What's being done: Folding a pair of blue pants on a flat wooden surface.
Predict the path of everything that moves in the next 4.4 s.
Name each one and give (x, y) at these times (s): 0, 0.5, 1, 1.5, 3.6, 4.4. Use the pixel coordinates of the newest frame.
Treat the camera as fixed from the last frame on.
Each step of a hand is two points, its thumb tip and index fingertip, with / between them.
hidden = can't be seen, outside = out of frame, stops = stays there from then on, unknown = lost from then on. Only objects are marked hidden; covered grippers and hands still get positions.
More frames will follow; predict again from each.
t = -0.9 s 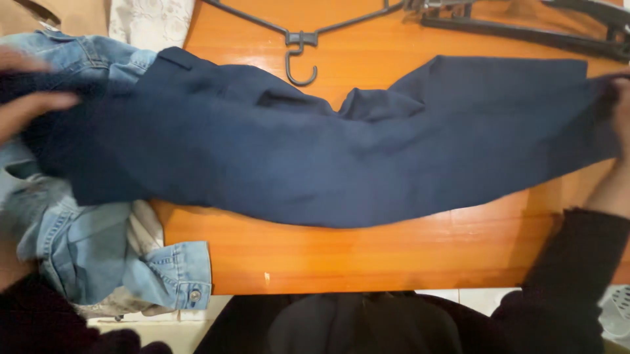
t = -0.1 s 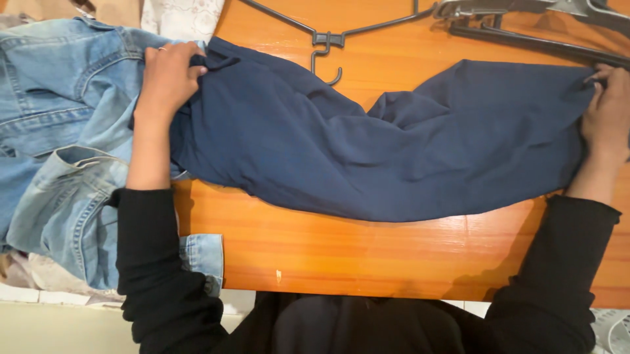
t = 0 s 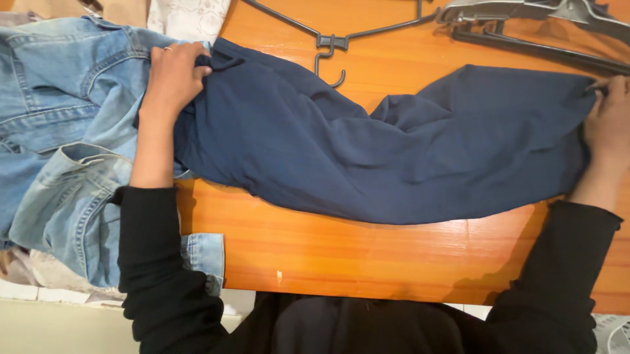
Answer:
dark blue pants: (386, 163) (391, 168) (393, 171) (394, 170) (376, 142) (354, 146)
left hand: (207, 70)/(207, 59) (220, 62)/(230, 57) (276, 89)/(278, 92) (229, 157)/(257, 132) (187, 51)/(188, 30) (321, 136)/(317, 92)
right hand: (599, 94)/(598, 88) (602, 98)/(598, 89) (603, 102)/(596, 93) (602, 106)/(601, 90) outside (367, 136)/(366, 98)

